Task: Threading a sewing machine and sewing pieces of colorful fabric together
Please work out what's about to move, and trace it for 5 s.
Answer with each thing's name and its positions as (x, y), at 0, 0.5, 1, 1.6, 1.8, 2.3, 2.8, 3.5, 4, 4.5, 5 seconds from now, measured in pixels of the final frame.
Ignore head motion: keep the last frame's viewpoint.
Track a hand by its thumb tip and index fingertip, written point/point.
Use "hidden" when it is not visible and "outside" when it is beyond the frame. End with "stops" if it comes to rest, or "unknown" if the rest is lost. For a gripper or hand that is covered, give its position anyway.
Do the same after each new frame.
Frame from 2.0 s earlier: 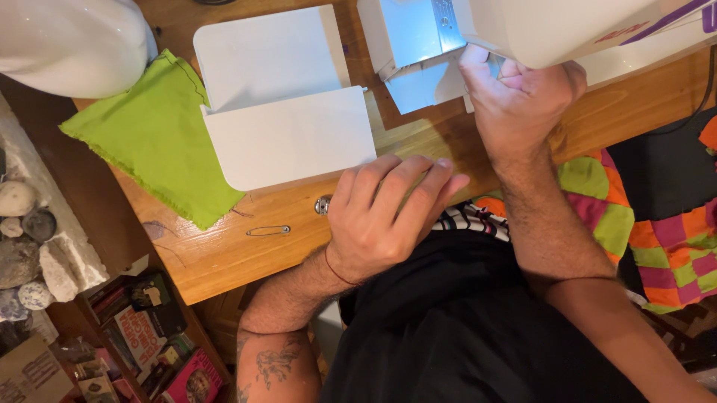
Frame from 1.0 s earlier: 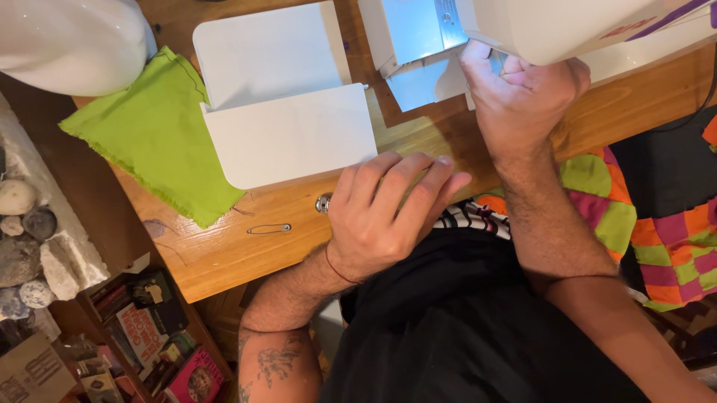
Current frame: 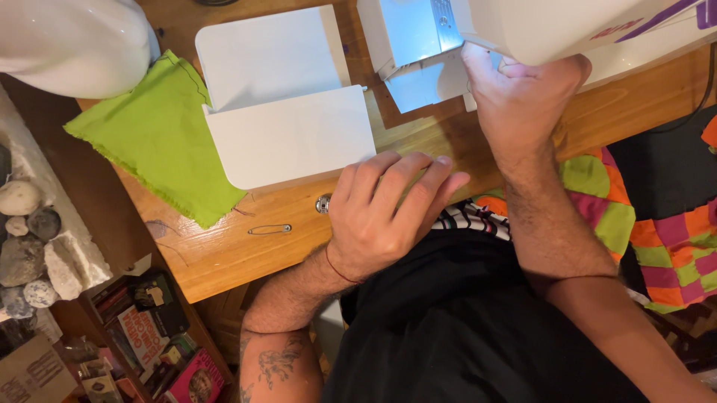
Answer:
left hand: (465, 171)/(443, 166) (467, 168)/(438, 160) (458, 65)/(429, 77) (543, 210)/(538, 179) (590, 257)/(563, 201) (566, 255)/(565, 239) (490, 153)/(470, 145) (435, 87)/(432, 79) (406, 87)/(414, 84) (412, 78)/(417, 78) (411, 76)/(413, 77)
right hand: (487, 55)/(516, 76) (474, 41)/(502, 87) (470, 38)/(528, 84) (591, 160)/(583, 118) (593, 172)/(597, 137) (609, 214)/(602, 180) (475, 128)/(470, 105) (478, 63)/(487, 56) (491, 43)/(537, 92) (490, 32)/(517, 93) (479, 45)/(526, 84)

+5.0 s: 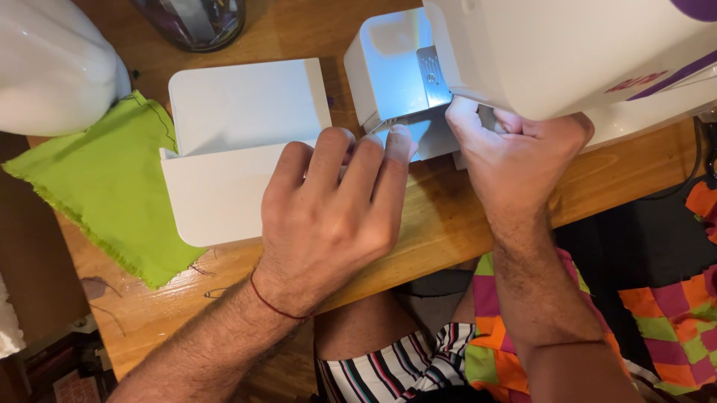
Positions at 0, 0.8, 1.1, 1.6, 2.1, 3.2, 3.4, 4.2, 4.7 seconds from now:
left hand: (391, 133)/(394, 134) (406, 129)/(390, 137) (409, 130)/(390, 135) (406, 131)/(388, 138) (402, 127)/(385, 145) (409, 108)/(418, 113) (427, 88)/(413, 105) (444, 112)/(421, 120) (308, 26)/(315, 29)
right hand: (466, 108)/(518, 148) (485, 124)/(527, 132) (494, 117)/(532, 127) (459, 103)/(501, 130) (459, 101)/(504, 100) (479, 116)/(499, 115) (475, 120)/(517, 124) (488, 98)/(515, 130) (510, 155)/(517, 121)

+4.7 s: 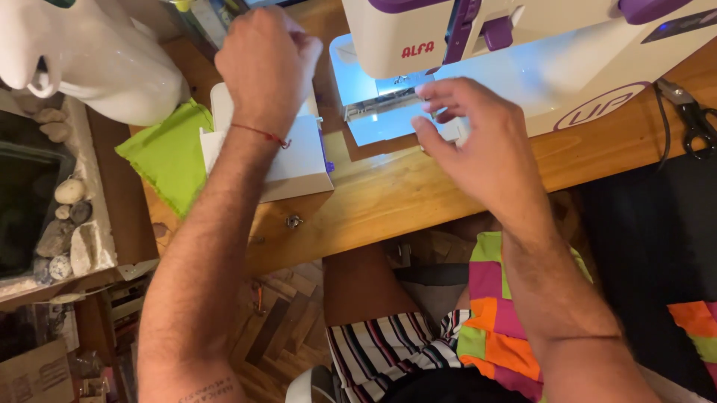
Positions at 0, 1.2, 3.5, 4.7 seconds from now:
silver metal bobbin case: (294, 222) (294, 222) (294, 222) (468, 344)
left hand: (299, 48)/(306, 50) (301, 28)/(308, 31) outside/(341, 395) outside/(492, 381)
right hand: (420, 119)/(420, 94) (418, 84)/(423, 79) unknown

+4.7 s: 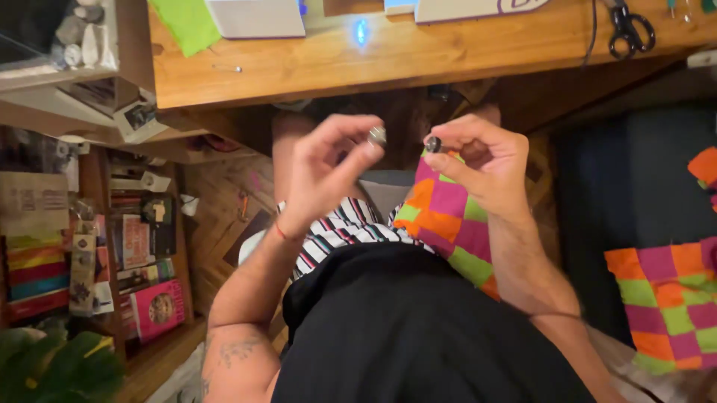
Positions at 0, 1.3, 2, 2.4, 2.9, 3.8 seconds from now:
silver metal bobbin case: (378, 135) (398, 183) (398, 191) (399, 190) (390, 186) (410, 191)
small bobbin with dark thread: (432, 143) (405, 190) hidden hidden hidden hidden
left hand: (381, 150)/(376, 123) (396, 198)/(405, 167) (398, 203)/(400, 179) (395, 205)/(404, 172) (387, 201)/(394, 175) (411, 210)/(408, 183)
right hand: (430, 162)/(439, 129) (397, 206)/(413, 168) (423, 193)/(421, 187) (424, 183)/(429, 187) (432, 198)/(433, 198) (413, 186)/(414, 189)

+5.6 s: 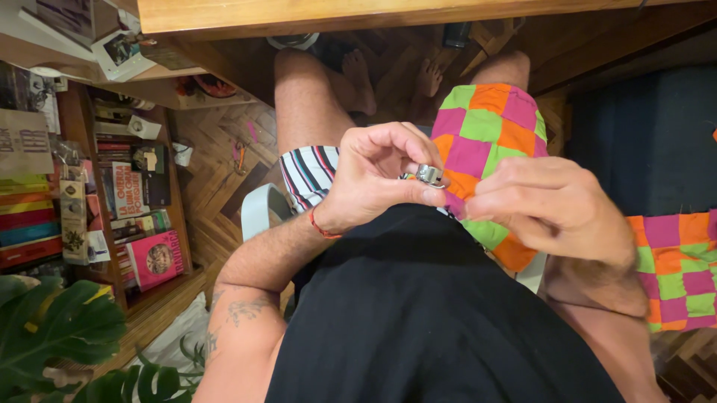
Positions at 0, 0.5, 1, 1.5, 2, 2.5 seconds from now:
silver metal bobbin case: (429, 175) (442, 181) (426, 168) (431, 124) (425, 78) (421, 28)
left hand: (442, 202)/(422, 167) (452, 199)/(437, 171) (436, 193)/(423, 156) (440, 138)/(430, 109) (418, 85)/(428, 55) (418, 53)/(409, 25)
right hand: (490, 205)/(469, 212) (506, 212)/(482, 212) (493, 153)/(495, 153) (469, 118)/(442, 101) (429, 78)/(428, 55) (426, 40)/(429, 19)

